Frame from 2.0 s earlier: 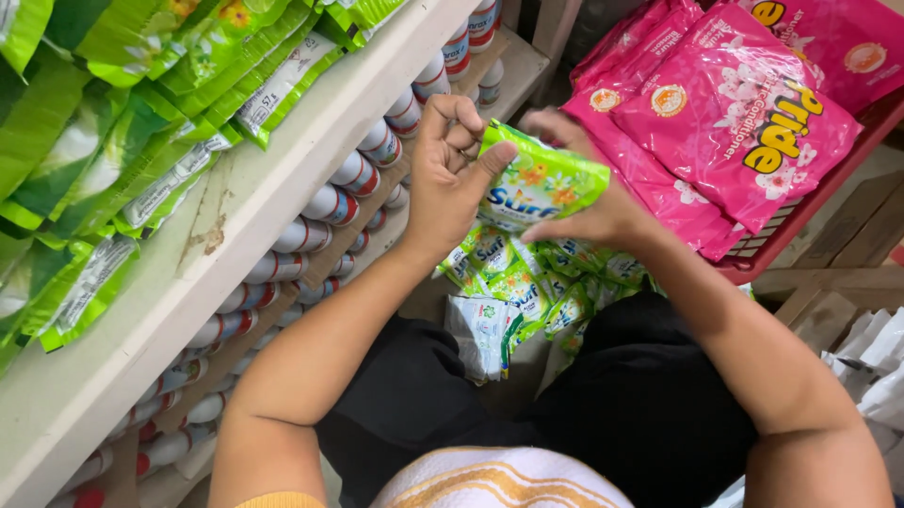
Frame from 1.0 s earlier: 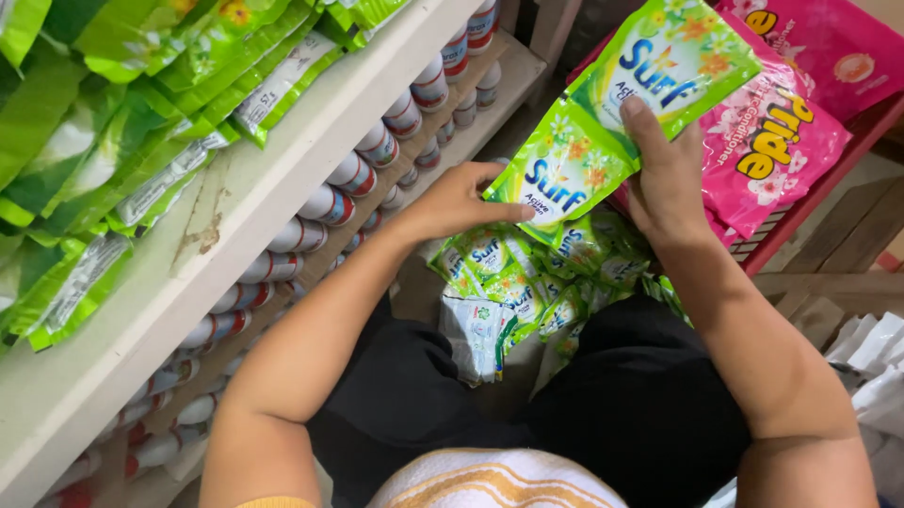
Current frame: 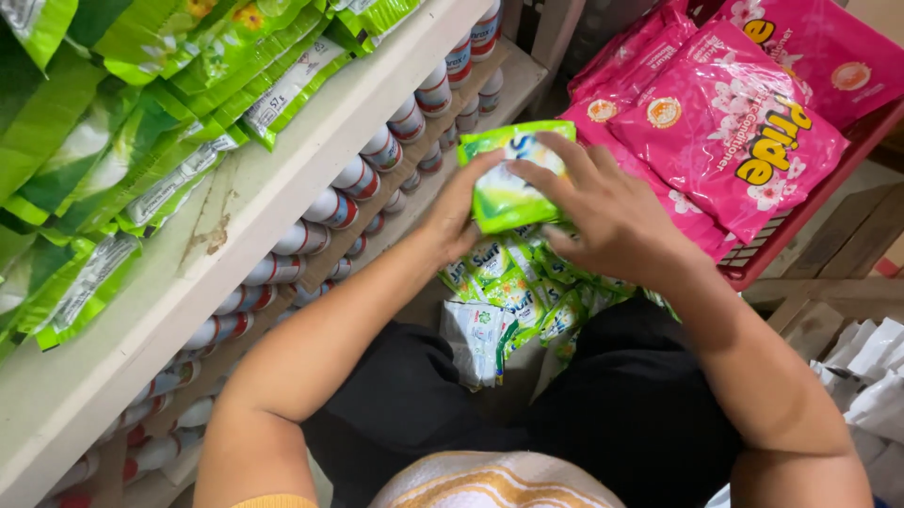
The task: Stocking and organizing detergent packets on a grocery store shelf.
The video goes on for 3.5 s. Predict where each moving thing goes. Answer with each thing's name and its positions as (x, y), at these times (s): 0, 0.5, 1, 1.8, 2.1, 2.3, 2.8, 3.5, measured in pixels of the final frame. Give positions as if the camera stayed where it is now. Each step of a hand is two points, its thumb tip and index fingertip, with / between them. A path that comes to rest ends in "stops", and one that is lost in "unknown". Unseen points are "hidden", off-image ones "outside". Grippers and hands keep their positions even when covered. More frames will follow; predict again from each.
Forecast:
green Surf detergent sachet strip: (517, 176) (538, 185) (546, 158) (517, 159) (532, 195) (534, 199) (523, 190) (523, 143)
left hand: (490, 149)/(520, 151) (510, 150)/(538, 166) (546, 173)/(509, 115) (495, 131)/(525, 137) (524, 147)/(528, 145) (531, 166)/(518, 161) (529, 166)/(514, 153) (537, 152)/(503, 108)
right hand: (558, 216)/(519, 156) (571, 152)/(532, 163) (592, 138)/(551, 143) (557, 158)/(561, 144) (551, 158)/(547, 130) (558, 155)/(529, 167) (543, 164)/(553, 137) (633, 136)/(566, 122)

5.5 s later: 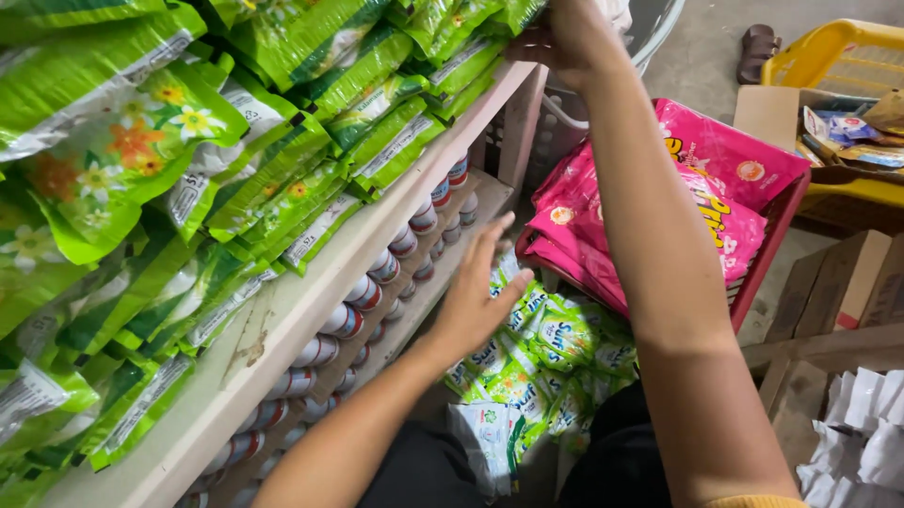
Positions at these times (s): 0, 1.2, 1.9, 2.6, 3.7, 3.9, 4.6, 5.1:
green Surf detergent sachet strip: hidden hidden (578, 351) (574, 323) (672, 324) (660, 341) (666, 298) (680, 287)
left hand: (529, 274)/(510, 215) (558, 208)/(551, 202) (564, 331)/(567, 318) (577, 322)/(566, 303) (603, 328)/(616, 317) (594, 315)/(603, 309) (658, 288)/(674, 275) (652, 292)/(668, 269)
right hand: outside (647, 247)/(625, 230) (600, 278)/(598, 262) (634, 250)/(634, 232) (800, 263)/(758, 278) (784, 274)/(749, 295) (670, 276)/(651, 272) (704, 272)/(688, 256)

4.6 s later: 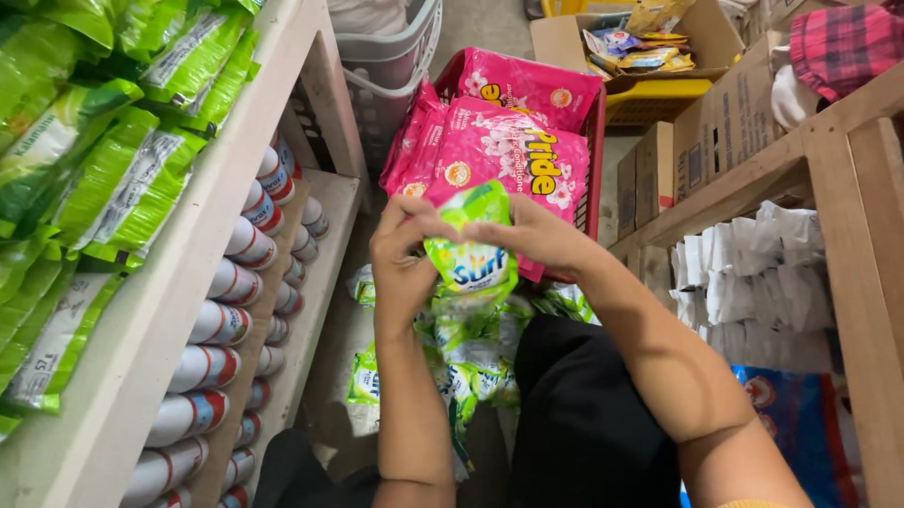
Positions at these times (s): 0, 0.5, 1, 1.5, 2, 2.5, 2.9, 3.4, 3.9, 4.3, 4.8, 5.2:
green Surf detergent sachet strip: (472, 257) (476, 242) (504, 211) (494, 206) (455, 252) (450, 250) (444, 250) (455, 258) (468, 277) (463, 279) (443, 279) (435, 295)
left hand: (457, 251)/(461, 234) (454, 256)/(467, 226) (489, 268)/(488, 253) (462, 236)/(458, 237) (440, 226)/(432, 217) (428, 215)/(389, 208) (422, 218)/(397, 199) (422, 217)/(412, 217) (437, 231)/(433, 230) (433, 234)/(424, 233) (395, 252)/(375, 262) (379, 269)/(358, 281)
right hand: (471, 233)/(459, 233) (484, 222)/(470, 209) (526, 170)/(531, 123) (511, 179)/(515, 156) (484, 228)/(468, 177) (478, 220)/(479, 184) (478, 214)/(473, 188) (484, 217)/(482, 199) (472, 248)/(463, 215) (474, 242)/(467, 228) (475, 259)/(457, 214) (437, 341)/(400, 271)

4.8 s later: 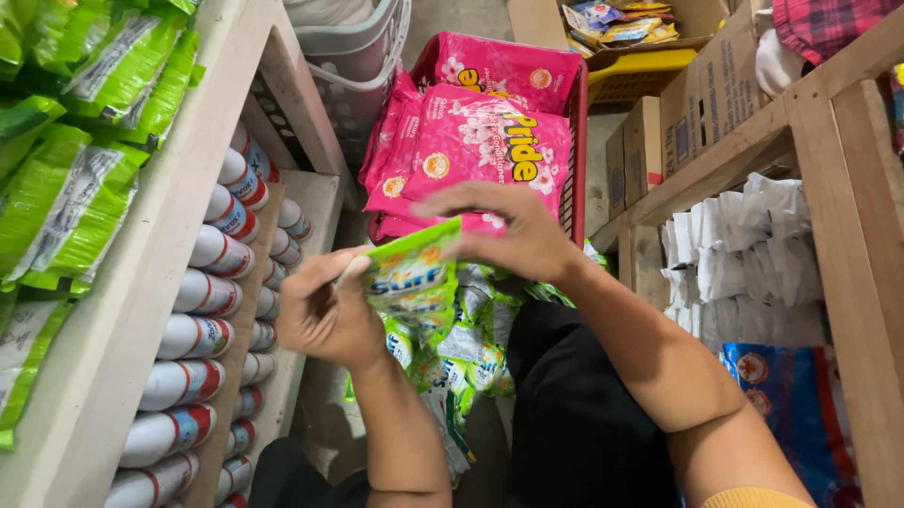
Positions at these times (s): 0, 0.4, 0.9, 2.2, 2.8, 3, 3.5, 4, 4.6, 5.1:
green Surf detergent sachet strip: (415, 277) (408, 293) (417, 246) (412, 236) (386, 234) (401, 232) (420, 198) (434, 205) (357, 211) (398, 211)
left hand: (364, 252)/(344, 263) (347, 272)/(326, 284) (339, 254)/(303, 196) (405, 251)/(393, 231) (364, 207)/(350, 205) (372, 204)/(363, 203) (398, 235)/(386, 173) (423, 223)/(431, 191) (332, 214)/(345, 181) (362, 205)/(339, 183)
right hand: (446, 254)/(425, 208) (414, 339)/(372, 271) (429, 270)/(421, 240) (444, 206)/(443, 172) (412, 278)/(403, 193) (408, 264)/(401, 194) (437, 234)/(430, 188) (450, 187)/(444, 171) (446, 280)/(420, 254) (484, 215)/(479, 216)

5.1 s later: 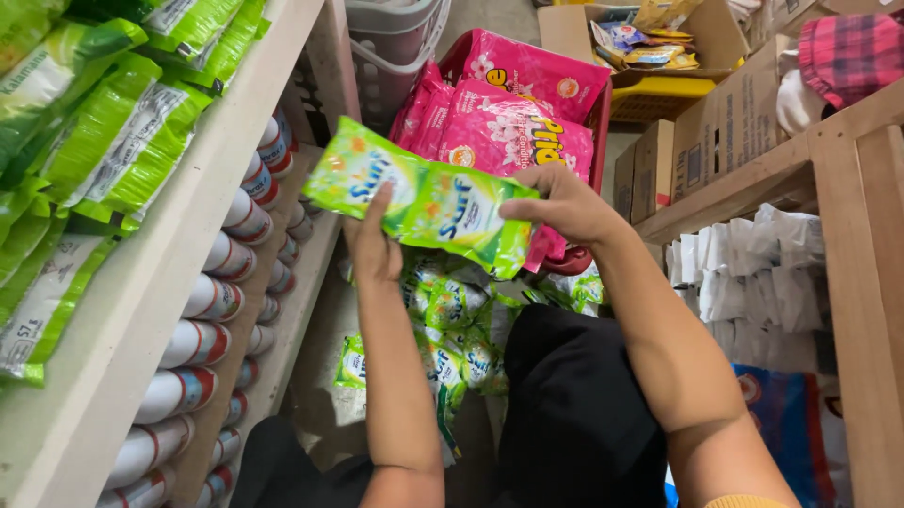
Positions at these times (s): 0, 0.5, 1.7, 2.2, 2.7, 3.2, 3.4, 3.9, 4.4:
green Surf detergent sachet strip: (421, 200) (449, 210) (496, 194) (484, 191) (486, 198) (464, 191) (455, 190) (484, 195) (485, 193)
left hand: (385, 189)/(364, 166) (424, 198)/(413, 173) (457, 189)/(477, 172) (462, 198)/(475, 184) (467, 201)/(475, 180) (424, 185)/(458, 166) (462, 195)/(442, 170) (478, 209)/(461, 172) (485, 210)/(461, 168)
right hand: (507, 214)/(500, 215) (497, 216)/(481, 192) (511, 143)/(516, 155) (496, 157)/(493, 150) (501, 157)/(496, 134) (482, 181)/(473, 148) (476, 187)/(467, 154) (496, 147)/(485, 147) (503, 144)/(506, 155)

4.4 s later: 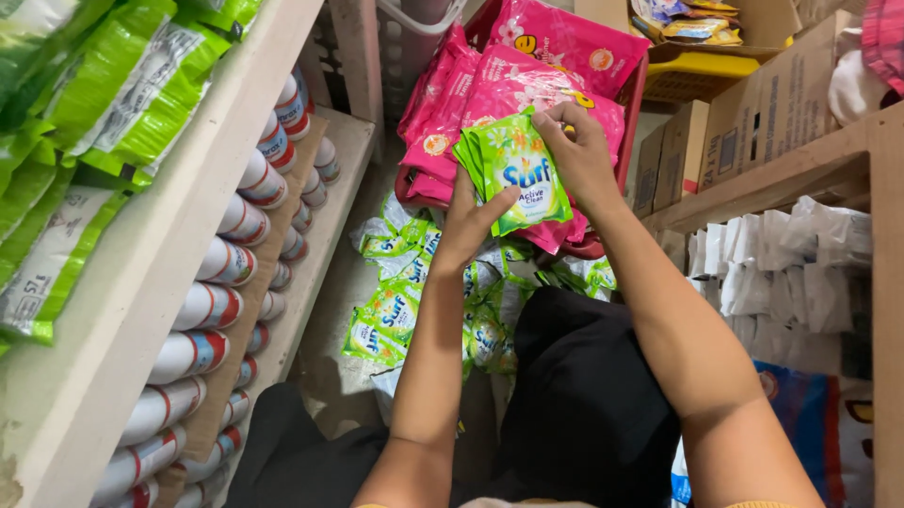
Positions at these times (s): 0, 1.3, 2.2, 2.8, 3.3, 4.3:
green Surf detergent sachet strip: (514, 172) (482, 158) (499, 185) (491, 187) (484, 159) outside
left hand: (514, 190)/(490, 144) (494, 179)/(450, 138) (431, 161)/(466, 147) (458, 159)/(456, 141) (431, 154)/(421, 125) outside
right hand: (537, 120)/(539, 133) (507, 148)/(499, 127) (499, 177)/(544, 103) (502, 171)/(517, 127) (531, 131)/(489, 138) outside

